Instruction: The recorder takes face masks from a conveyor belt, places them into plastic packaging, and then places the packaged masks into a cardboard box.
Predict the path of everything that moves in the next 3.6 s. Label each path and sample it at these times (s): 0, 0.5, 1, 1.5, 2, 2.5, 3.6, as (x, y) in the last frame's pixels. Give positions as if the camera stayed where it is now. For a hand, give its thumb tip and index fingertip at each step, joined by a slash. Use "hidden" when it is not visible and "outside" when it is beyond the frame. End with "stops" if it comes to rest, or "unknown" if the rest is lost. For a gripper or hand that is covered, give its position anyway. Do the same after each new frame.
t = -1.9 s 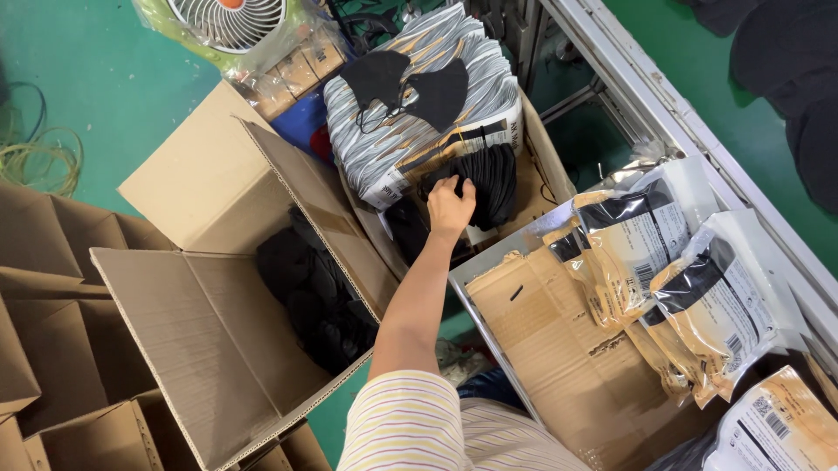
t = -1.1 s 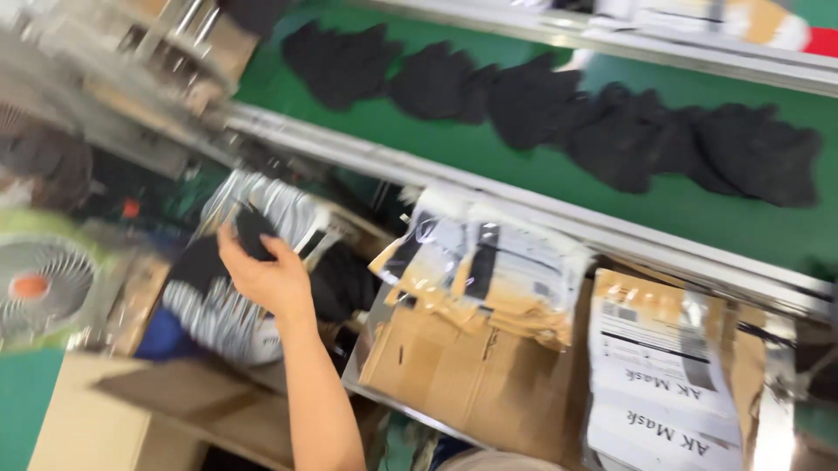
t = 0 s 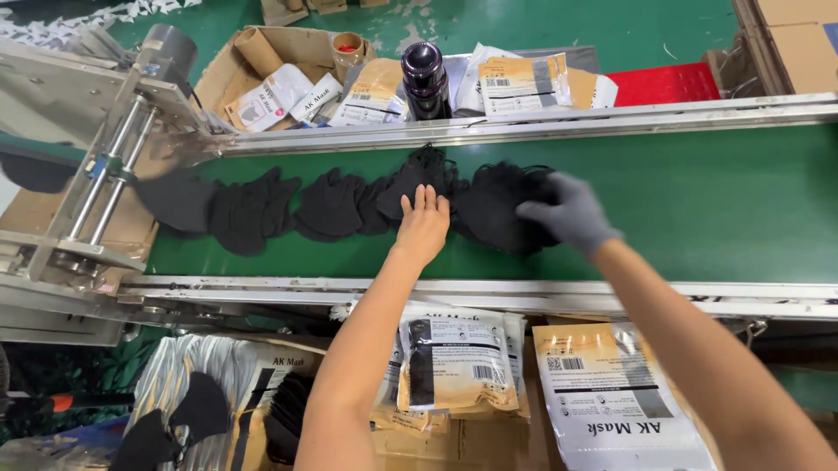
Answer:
stack of black face masks: (504, 207) (524, 221) (614, 335) (596, 379) (604, 372) (599, 385) (668, 453)
AK Mask plastic pouch: (602, 390) (602, 390) (602, 390) (602, 390) (602, 390) (602, 390) (592, 362)
left hand: (437, 222)/(438, 197) (439, 213)/(433, 192) (609, 400)/(591, 325) (589, 431)/(582, 312) (592, 432)/(584, 320) (588, 433)/(601, 320) (636, 402)/(636, 397)
right hand: (522, 212)/(531, 191) (535, 226)/(544, 206) (626, 378)/(650, 325) (597, 411)/(609, 327) (603, 409)/(619, 333) (600, 423)/(592, 370) (678, 458)/(658, 432)

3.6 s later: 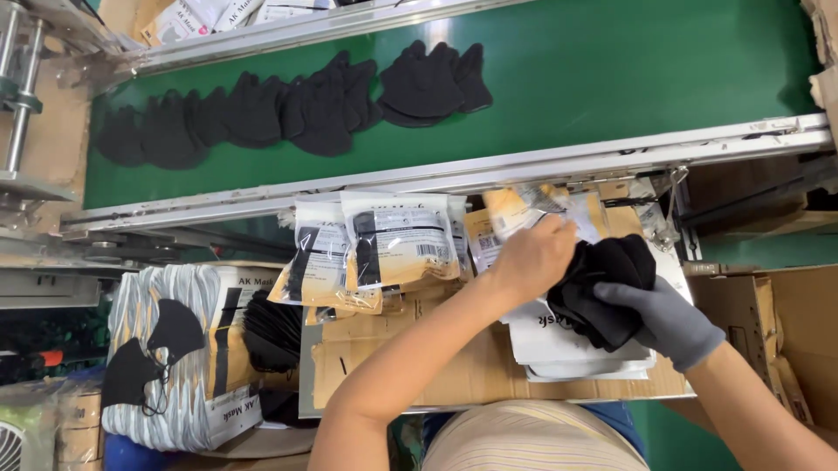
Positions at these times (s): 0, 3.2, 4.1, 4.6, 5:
stack of black face masks: (380, 97) (380, 97) (548, 90) (550, 202) (530, 242)
AK Mask plastic pouch: (530, 222) (344, 263) stops
left hand: (567, 245)/(567, 240) (401, 134)/(385, 87) (457, 114)/(457, 50) (528, 241)/(478, 149) (533, 284)/(514, 178)
right hand: (608, 287)/(595, 274) (712, 129)/(715, 133) (557, 99)/(580, 72) (572, 237)/(579, 180) (533, 263)/(544, 179)

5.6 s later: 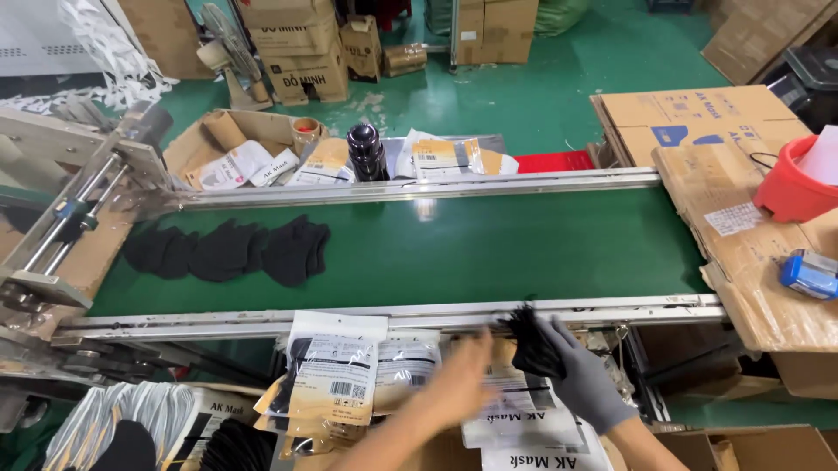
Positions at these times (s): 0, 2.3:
stack of black face masks: (534, 343) (565, 431)
AK Mask plastic pouch: (517, 399) (502, 373)
left hand: (489, 401)/(488, 371) (536, 421)/(520, 422)
right hand: (546, 375)/(532, 327) (569, 427)/(576, 412)

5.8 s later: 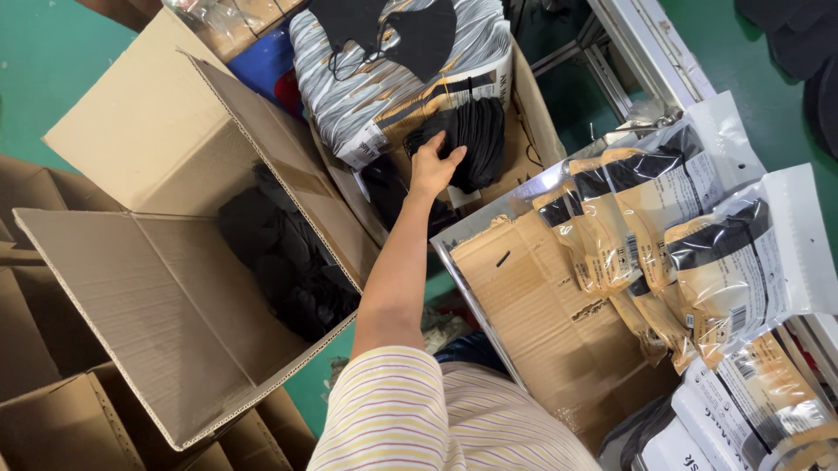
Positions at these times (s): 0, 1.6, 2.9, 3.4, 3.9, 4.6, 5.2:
black face mask with ear loops: (439, 135) (427, 98) outside outside outside hidden hidden
stack of black face masks: (792, 52) (792, 52) outside outside outside (780, 425) (758, 410)
left hand: (463, 149)/(440, 132) (443, 121)/(435, 118) (815, 152)/outside outside outside (745, 448)/outside (739, 418)/outside

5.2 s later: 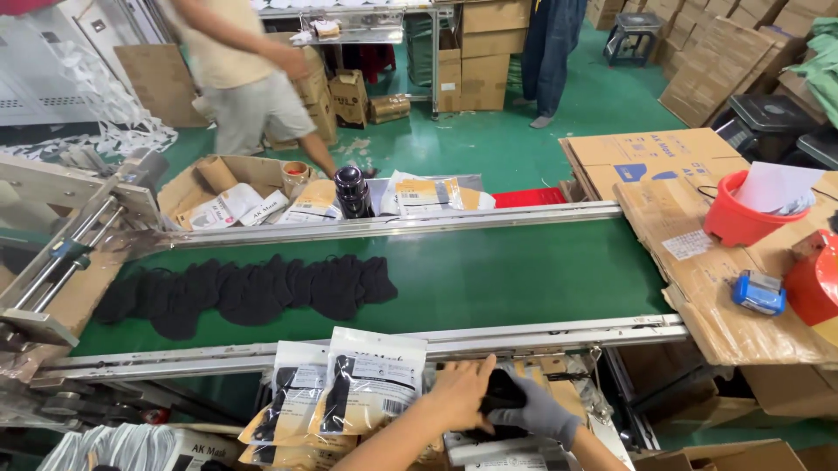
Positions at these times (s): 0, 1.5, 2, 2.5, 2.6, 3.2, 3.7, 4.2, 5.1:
AK Mask plastic pouch: (371, 382) (371, 382) (371, 382) (371, 382) (371, 382) (371, 382) (401, 352) (399, 361) (399, 361)
stack of black face masks: (503, 396) (549, 449) (595, 416) outside hidden hidden hidden hidden hidden
AK Mask plastic pouch: (491, 442) (469, 381) (510, 384) outside outside (448, 413) (317, 346) (315, 365) (330, 353)
left hand: (484, 421)/(488, 350) (508, 389)/(511, 382) (548, 432)/(546, 396) (513, 465)/(515, 450) outside (464, 402)/(459, 391) (277, 296)/(264, 299) (370, 362)/(353, 331) (363, 289)/(367, 255)
right hand: (495, 420)/(495, 377) (549, 438)/(542, 428) (559, 450)/(555, 420) outside outside (475, 420)/(469, 404) (402, 405)/(373, 355) (487, 448)/(481, 403) (586, 279)/(621, 278)

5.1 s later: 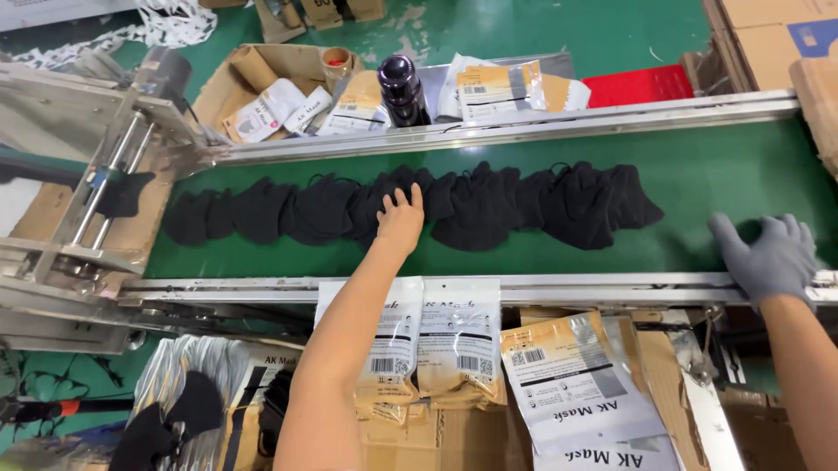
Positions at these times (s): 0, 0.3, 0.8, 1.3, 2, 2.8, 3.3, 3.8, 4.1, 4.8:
stack of black face masks: (530, 205) (530, 205) (531, 209) (579, 223) (584, 344) (581, 376) (598, 375) (588, 377) (577, 379) (589, 361)
small pile of black face masks: (325, 209) (325, 209) (325, 209) (325, 209) (325, 209) (325, 209) (325, 209) (325, 209) (325, 209) (468, 195)
left hand: (411, 224)/(414, 184) (408, 225)/(411, 186) (446, 226)/(449, 188) (564, 233)/(580, 197) (566, 376)/(520, 280) (544, 373)/(545, 316) (559, 393)/(555, 320) (571, 389)/(556, 350) (557, 397)/(548, 309) (486, 221)/(480, 196)
right hand: (707, 224)/(760, 221) (661, 201)/(704, 204) (662, 213)/(703, 202) (633, 219)/(654, 210) (604, 366)/(612, 319) (602, 392)/(597, 366) (651, 364)/(647, 343) (626, 382)/(614, 338) (576, 403)/(573, 334) (592, 375)/(591, 345)

